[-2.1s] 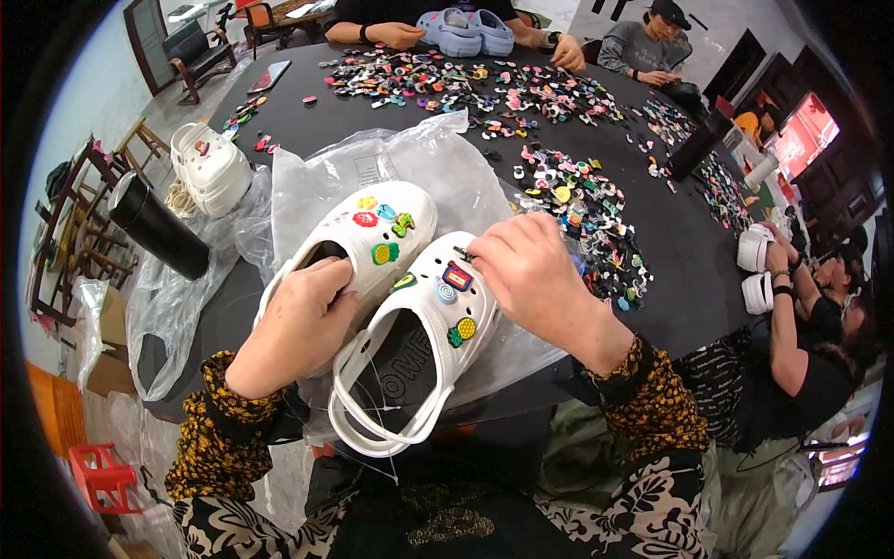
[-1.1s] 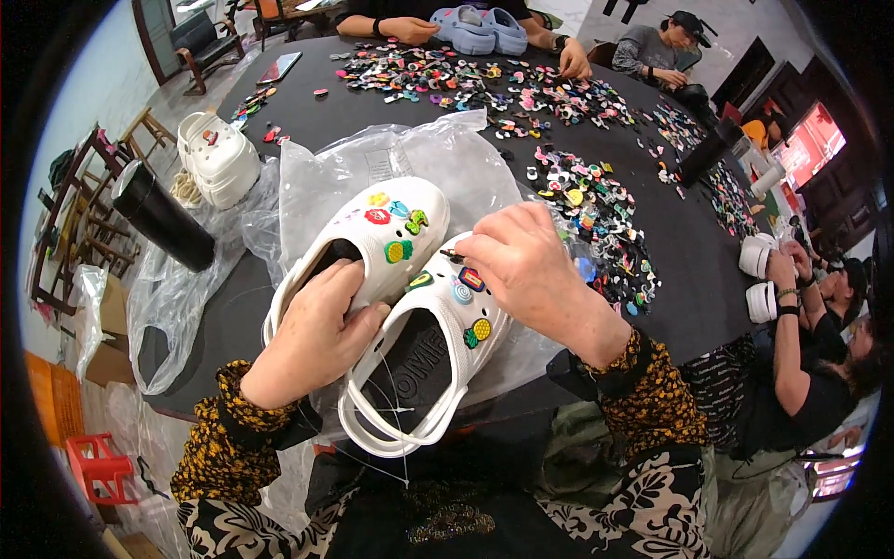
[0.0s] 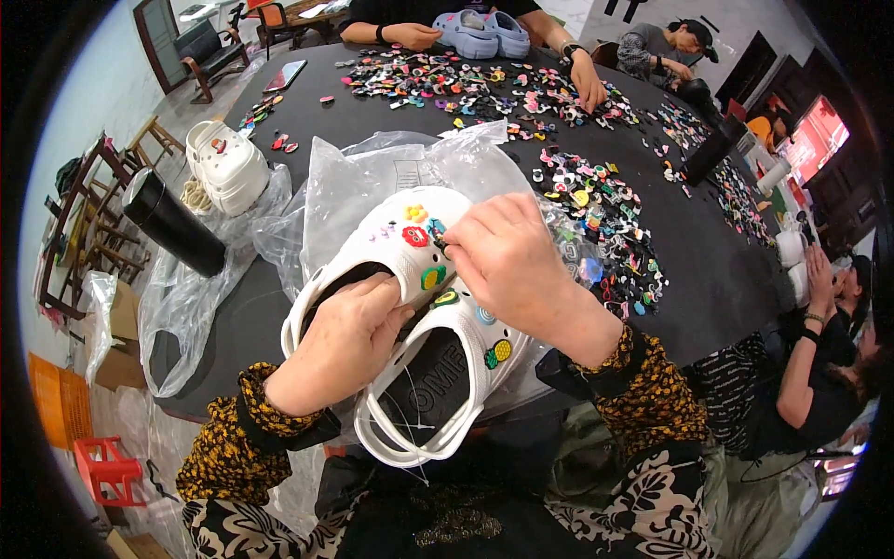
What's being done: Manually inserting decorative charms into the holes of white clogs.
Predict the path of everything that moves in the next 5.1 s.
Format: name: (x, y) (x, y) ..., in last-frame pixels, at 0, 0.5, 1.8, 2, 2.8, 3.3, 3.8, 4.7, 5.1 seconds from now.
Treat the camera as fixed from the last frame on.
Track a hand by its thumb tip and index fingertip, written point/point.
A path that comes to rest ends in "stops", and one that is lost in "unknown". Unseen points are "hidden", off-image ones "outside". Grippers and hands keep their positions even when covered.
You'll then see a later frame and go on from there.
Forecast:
small red and black charm: (440, 243) (435, 246) (439, 248) (438, 246) (429, 243) (428, 248) (422, 251) (408, 259) (402, 269)
left hand: (404, 312)/(394, 308) (403, 310)/(391, 304) (408, 313)/(399, 305) (415, 311)/(397, 306) (415, 269)/(396, 277) (419, 276)/(397, 290) (410, 275)/(386, 291) (386, 303)/(397, 275) (381, 312)/(396, 282)
right hand: (455, 253)/(457, 242) (453, 261)/(459, 255) (453, 263)/(450, 249) (454, 262)/(450, 244) (454, 263)/(448, 248) (465, 286)/(442, 246) (458, 283)/(435, 247) (436, 273)/(425, 257) (447, 301)/(423, 275)

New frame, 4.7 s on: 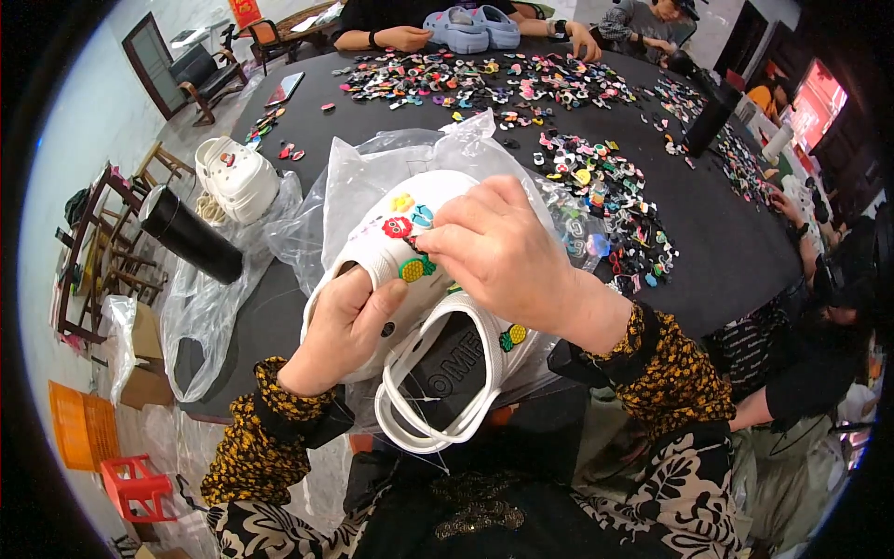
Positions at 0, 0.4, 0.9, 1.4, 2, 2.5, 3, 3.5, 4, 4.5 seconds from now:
white clog with flower charm: (391, 254) (387, 255) (387, 258) (391, 258) (404, 255) (390, 254) (399, 242) (351, 200) (350, 206) (350, 222)
white clog with lollipop charm: (458, 344) (458, 344) (458, 344) (458, 344) (458, 344) (458, 344) (466, 327) (404, 266) (405, 276) (420, 268)
small red and black charm: (413, 243) (411, 250) (410, 261) (417, 262) (376, 183) stops
translucent plastic shoe bag: (441, 235) (441, 235) (441, 235) (441, 235) (441, 235) (441, 235) (441, 235) (454, 230) (463, 229) (446, 235)
left hand: (397, 289)/(407, 263) (392, 297)/(405, 268) (397, 311)/(410, 276) (402, 317)/(412, 290) (414, 290)/(416, 271) (381, 262)/(365, 275) (402, 336)/(406, 290) (339, 256)/(333, 255) (340, 274)/(337, 268) (405, 325)/(390, 300)
right hand: (442, 256)/(430, 240) (454, 280)/(428, 257) (458, 298)/(423, 271) (456, 303)/(432, 271) (575, 235)/(543, 228) (658, 210)/(643, 196) (620, 218)/(609, 210) (620, 231)/(607, 222) (553, 278)/(534, 245) (535, 307)/(506, 280)

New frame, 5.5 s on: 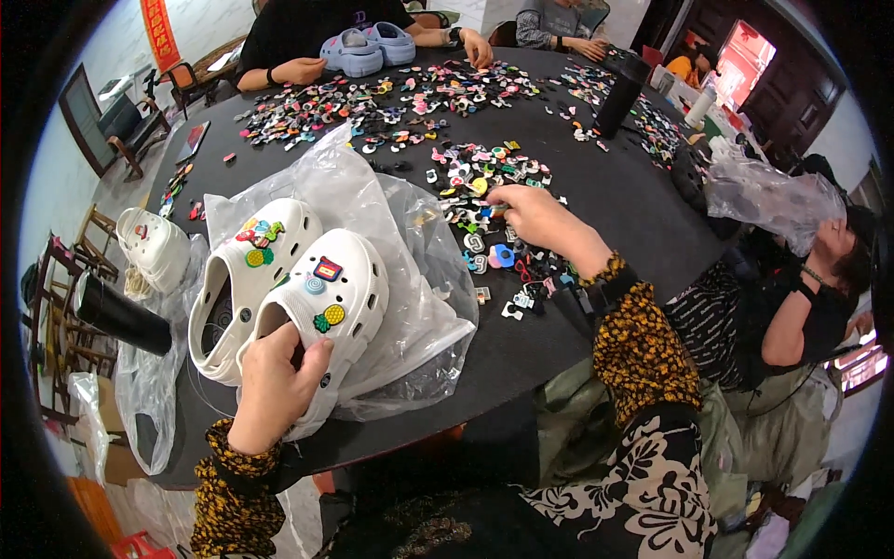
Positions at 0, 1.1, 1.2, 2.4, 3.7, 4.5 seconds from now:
white clog with lollipop charm: (317, 319) (317, 319) (316, 320) (310, 322) (298, 330) (312, 323)
pink heart charm: hidden (500, 194) (500, 194) (326, 300) (310, 308) (314, 307)
right hand: (508, 210)/(494, 201) (506, 199)/(502, 195) (507, 199)/(503, 194) (355, 284)/(351, 277) (352, 286)/(348, 281) (362, 297)/(355, 287)

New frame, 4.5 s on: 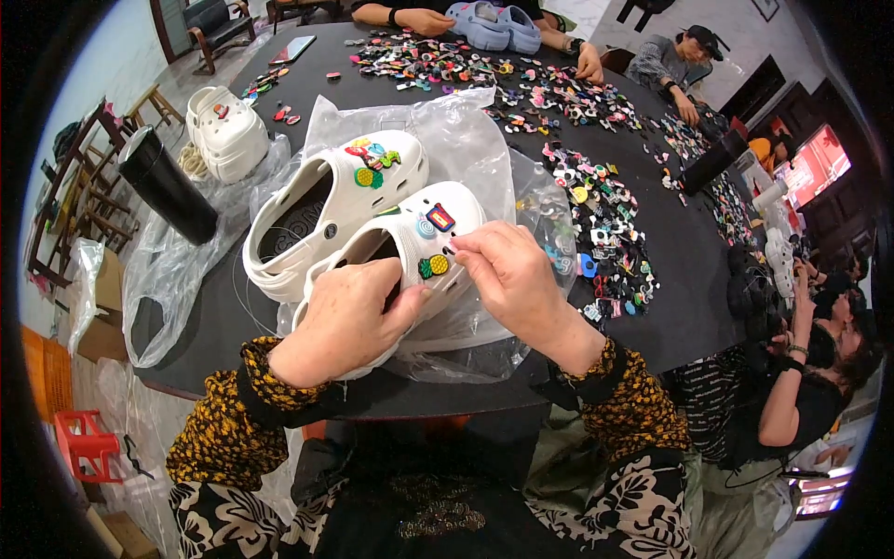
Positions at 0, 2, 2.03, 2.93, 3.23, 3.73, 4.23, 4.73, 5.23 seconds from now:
white clog with lollipop charm: (400, 266) (407, 267) (407, 266) (421, 278) (425, 276) (415, 285) stops
pink heart charm: (453, 250) (477, 277) stops
translucent plastic shoe bag: (433, 229) (433, 229) (433, 229) (419, 230) (419, 229) (422, 228) (426, 225) (425, 223) (406, 228)
left hand: (419, 292)/(395, 289) (414, 299)/(401, 292) (413, 299)/(401, 293) (407, 324)/(403, 312) (420, 323)/(405, 316) (364, 273)/(352, 233) (346, 281)/(315, 209) (344, 260)/(325, 221) (265, 190)/(254, 188)
right hand: (463, 258)/(459, 245) (525, 312)/(508, 290) (529, 317)/(513, 295) (541, 340)/(535, 318) (544, 341)/(536, 320) (545, 340)/(538, 323) (544, 339)/(538, 319) (546, 334)/(542, 313) (542, 323)/(569, 277)

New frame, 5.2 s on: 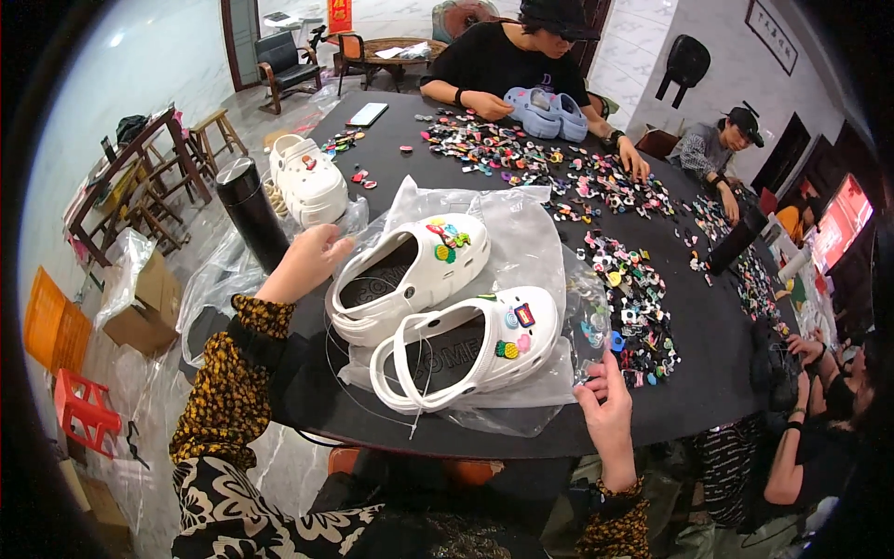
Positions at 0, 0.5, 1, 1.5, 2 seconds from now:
white clog with flower charm: (411, 274) (411, 274) (437, 269) (468, 303) (598, 359)
white clog with lollipop charm: (471, 348) (471, 348) (470, 336) (530, 361) (661, 392)
translucent plastic shoe bag: (469, 296) (480, 286) (484, 292) (520, 318) (628, 342)
left hand: (351, 241)/(338, 237) (343, 235)/(331, 248) (366, 228)/(355, 248) (395, 258)/(379, 284) (521, 313)/(513, 321)
right hand: (577, 389)/(604, 350) (553, 366)/(579, 325) (560, 320)/(564, 286) (618, 307)/(615, 284) (713, 313)/(711, 294)

